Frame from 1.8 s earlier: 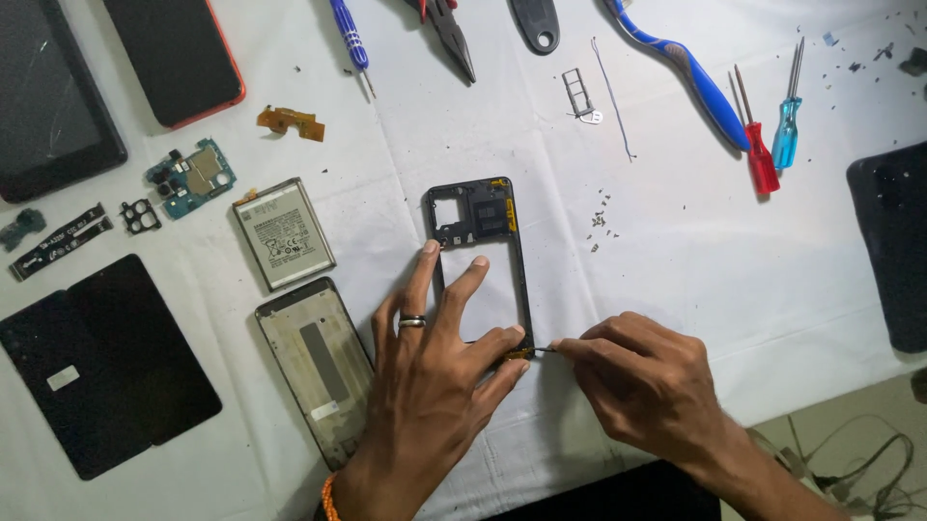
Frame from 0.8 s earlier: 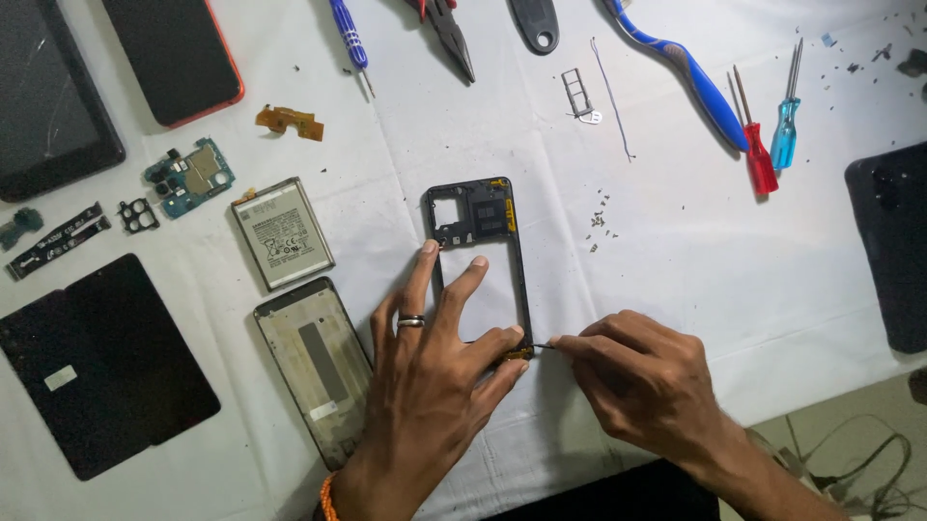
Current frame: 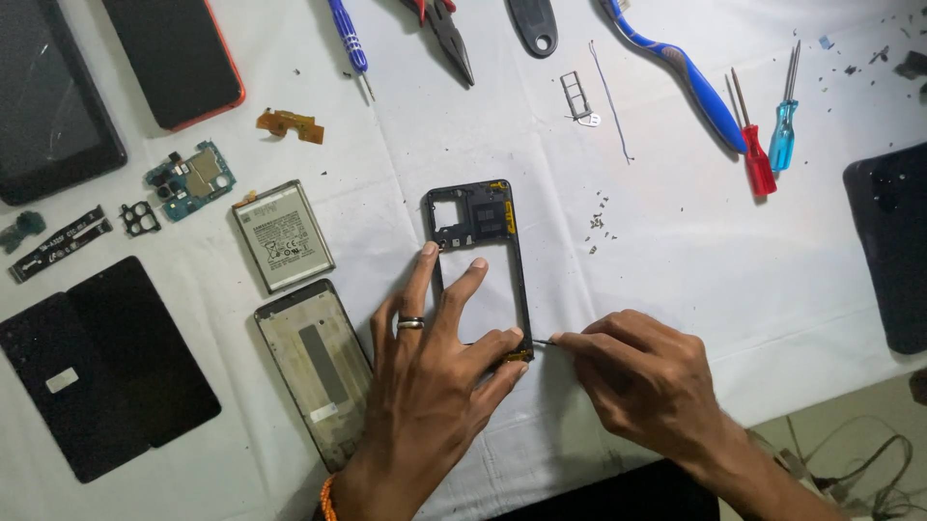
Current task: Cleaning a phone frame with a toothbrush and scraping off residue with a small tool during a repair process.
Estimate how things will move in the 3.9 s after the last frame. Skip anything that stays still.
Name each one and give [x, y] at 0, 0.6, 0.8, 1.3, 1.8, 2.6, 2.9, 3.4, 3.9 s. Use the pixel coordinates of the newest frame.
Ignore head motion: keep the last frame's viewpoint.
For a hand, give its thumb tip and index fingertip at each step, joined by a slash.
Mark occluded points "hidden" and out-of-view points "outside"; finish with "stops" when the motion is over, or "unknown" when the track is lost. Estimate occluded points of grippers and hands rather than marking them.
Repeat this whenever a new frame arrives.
black phone midframe: [478, 272] [478, 272] [479, 272] [477, 276] [453, 278] stops
yellow-handled screwdriver: [600, 356] [596, 353] [600, 358] [640, 343] [682, 374] [586, 385] [585, 383] [578, 381] [577, 383]
left hand: [520, 362]/[512, 341] [519, 362]/[511, 340] [520, 361]/[511, 343] [519, 361]/[510, 343] [538, 348]/[511, 318] [527, 344]/[516, 313] stops
right hand: [574, 348]/[557, 336] [571, 340]/[552, 329] [574, 351]/[556, 338] [642, 343]/[610, 341] [676, 404]/[654, 363] [575, 378]/[567, 367] [572, 377]/[565, 370] [562, 372]/[558, 369] [563, 371]/[561, 376]

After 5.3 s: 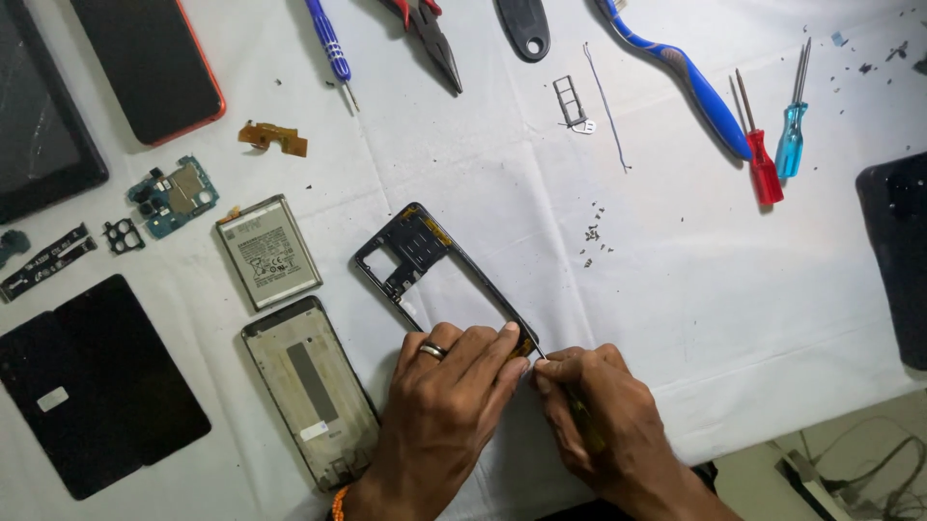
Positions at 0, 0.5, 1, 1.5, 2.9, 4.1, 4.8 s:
yellow-handled screwdriver: [566, 389] [568, 395] [567, 389] [566, 387] [570, 393] [571, 387] [551, 359]
left hand: [521, 362]/[519, 325] [523, 361]/[517, 324] [524, 364]/[518, 326] [522, 363]/[518, 324] [524, 358]/[517, 324] [522, 360]/[515, 329] [507, 360]/[504, 374]
right hand: [545, 380]/[546, 372] [557, 385]/[550, 375] [550, 385]/[547, 376] [565, 392]/[548, 372] [554, 388]/[549, 376] [580, 397]/[556, 372] [528, 355]/[536, 351]

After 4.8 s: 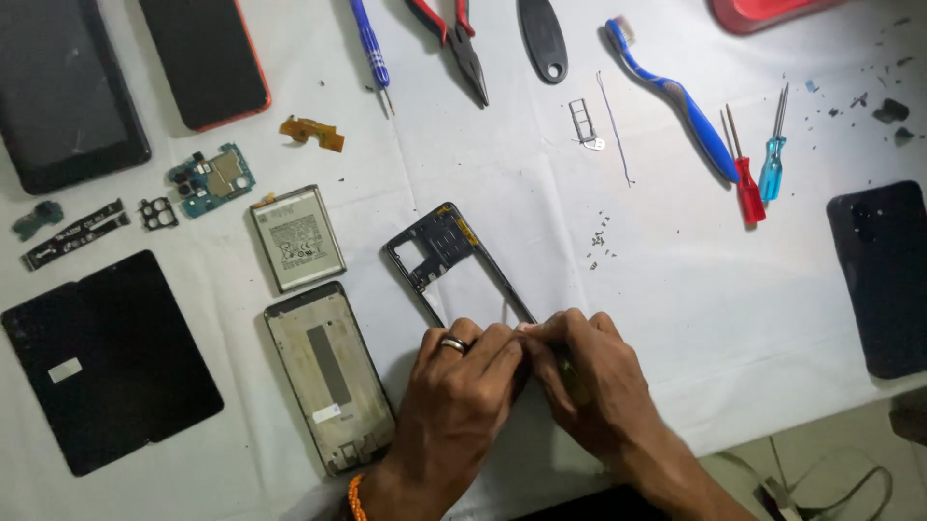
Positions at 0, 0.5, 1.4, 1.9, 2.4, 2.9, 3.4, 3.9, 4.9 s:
yellow-handled screwdriver: [553, 355] [564, 360] [561, 359] [621, 394] [625, 392] [631, 390] [634, 390] [636, 392] [578, 440]
left hand: [518, 348]/[514, 361] [521, 352]/[524, 331] [523, 351]/[514, 366] [521, 338]/[509, 293] [529, 378]/[543, 345] [536, 383]/[554, 363] [539, 371]/[545, 374] [541, 367]/[550, 345] [439, 325]/[446, 315]
right hand: [532, 351]/[540, 347] [549, 360]/[554, 352] [543, 354]/[550, 350] [610, 393]/[605, 388] [614, 389]/[607, 386] [620, 385]/[614, 382] [621, 385]/[621, 381] [624, 384]/[619, 383] [564, 446]/[561, 428]

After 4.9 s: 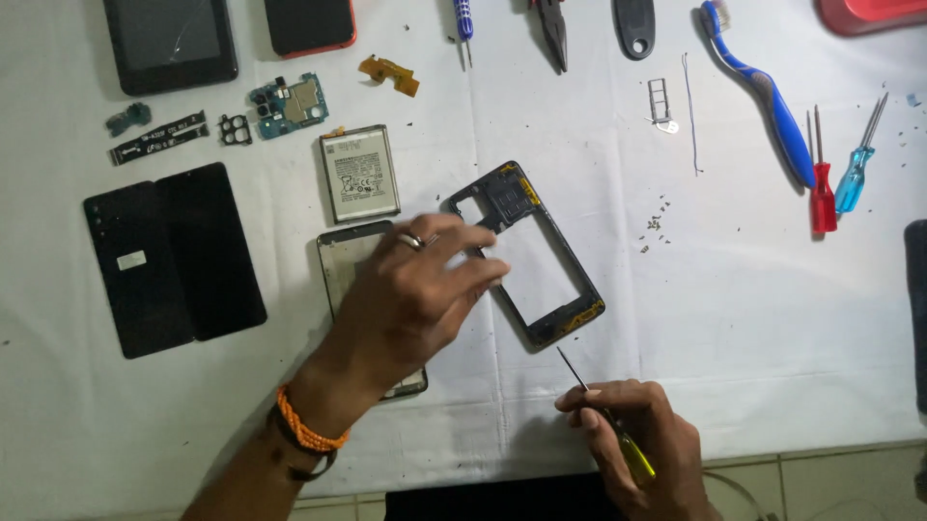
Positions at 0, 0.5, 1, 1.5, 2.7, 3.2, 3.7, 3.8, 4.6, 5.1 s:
black phone midframe: [523, 256] [514, 252] [511, 249] [507, 270] [516, 291] [513, 293] stops
yellow-handled screwdriver: [605, 414] [581, 409] [631, 369] [625, 373] [635, 386] [592, 343] [583, 340] [581, 337] [568, 314] [570, 323]
left hand: [488, 275]/[498, 265] [490, 277]/[502, 209] [488, 274]/[481, 235] [552, 354]/[510, 223] [542, 365]/[531, 248] [536, 362]/[534, 252] [531, 361]/[532, 250] [530, 360]/[532, 249] [535, 350]/[528, 250] [533, 357]/[525, 254]
right hand: [590, 417]/[590, 400] [564, 403]/[566, 402] [622, 369]/[626, 359] [614, 379]/[604, 366] [624, 377]/[633, 371] [583, 337]/[580, 334] [572, 331]/[574, 330] [572, 328]/[574, 326] [561, 305]/[562, 311] [564, 312]/[563, 319]

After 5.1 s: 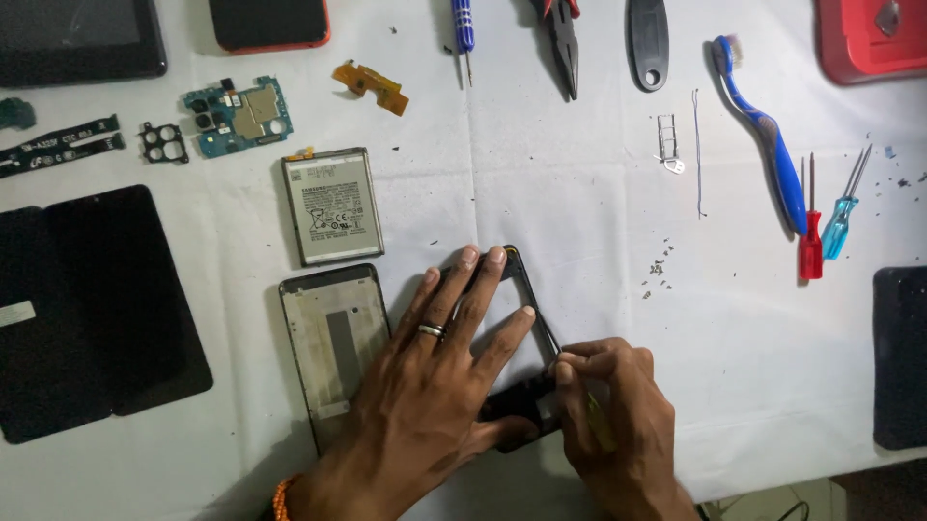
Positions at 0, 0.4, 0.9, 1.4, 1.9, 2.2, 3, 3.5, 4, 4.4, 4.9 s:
yellow-handled screwdriver: [577, 382] [570, 371] [578, 382] [565, 347] [566, 336] [571, 347] [598, 427] [602, 447] [611, 471] [613, 476] [609, 482]
right hand: [569, 369]/[569, 377] [563, 357]/[565, 369] [569, 378]/[573, 383] [558, 339]/[566, 345] [558, 330]/[564, 331] [562, 344]/[571, 345] [584, 415]/[597, 436] [583, 434]/[597, 442] [599, 452]/[606, 458] [602, 459]/[605, 461] [598, 464]/[596, 480]

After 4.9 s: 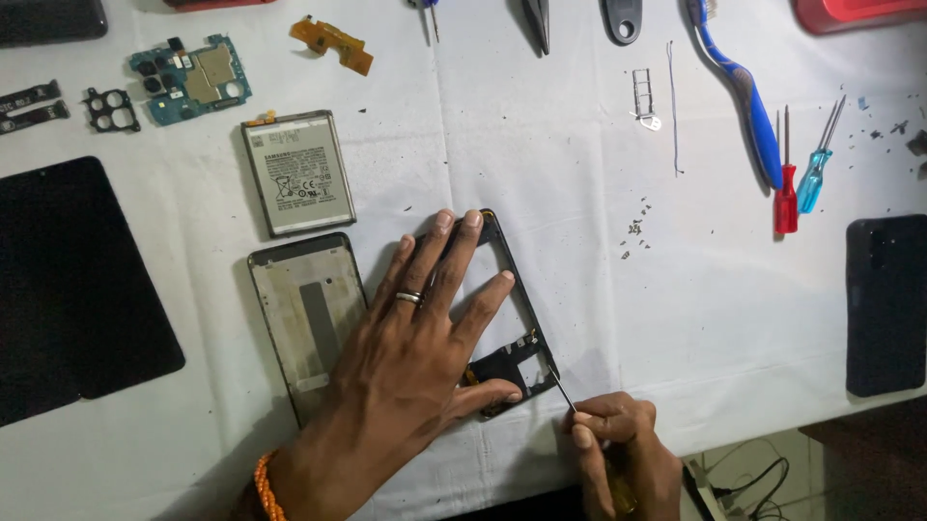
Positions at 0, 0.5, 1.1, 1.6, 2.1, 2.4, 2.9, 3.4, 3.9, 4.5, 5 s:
yellow-handled screwdriver: [592, 440] [589, 439] [578, 428] [581, 435] [581, 437] [580, 435] [582, 442] [579, 432] [585, 447] [582, 443] [593, 442]
left hand: [521, 388]/[509, 270] [512, 387]/[507, 311] [516, 391]/[524, 331] stops
right hand: [581, 424]/[580, 440] [577, 423]/[579, 435] [570, 417]/[568, 421] [578, 421]/[572, 429] [575, 425]/[573, 435] [574, 420]/[571, 438] [574, 425]/[574, 441] [572, 418]/[572, 423] [581, 430]/[577, 441] [574, 426]/[573, 429] [589, 429]/[585, 436]

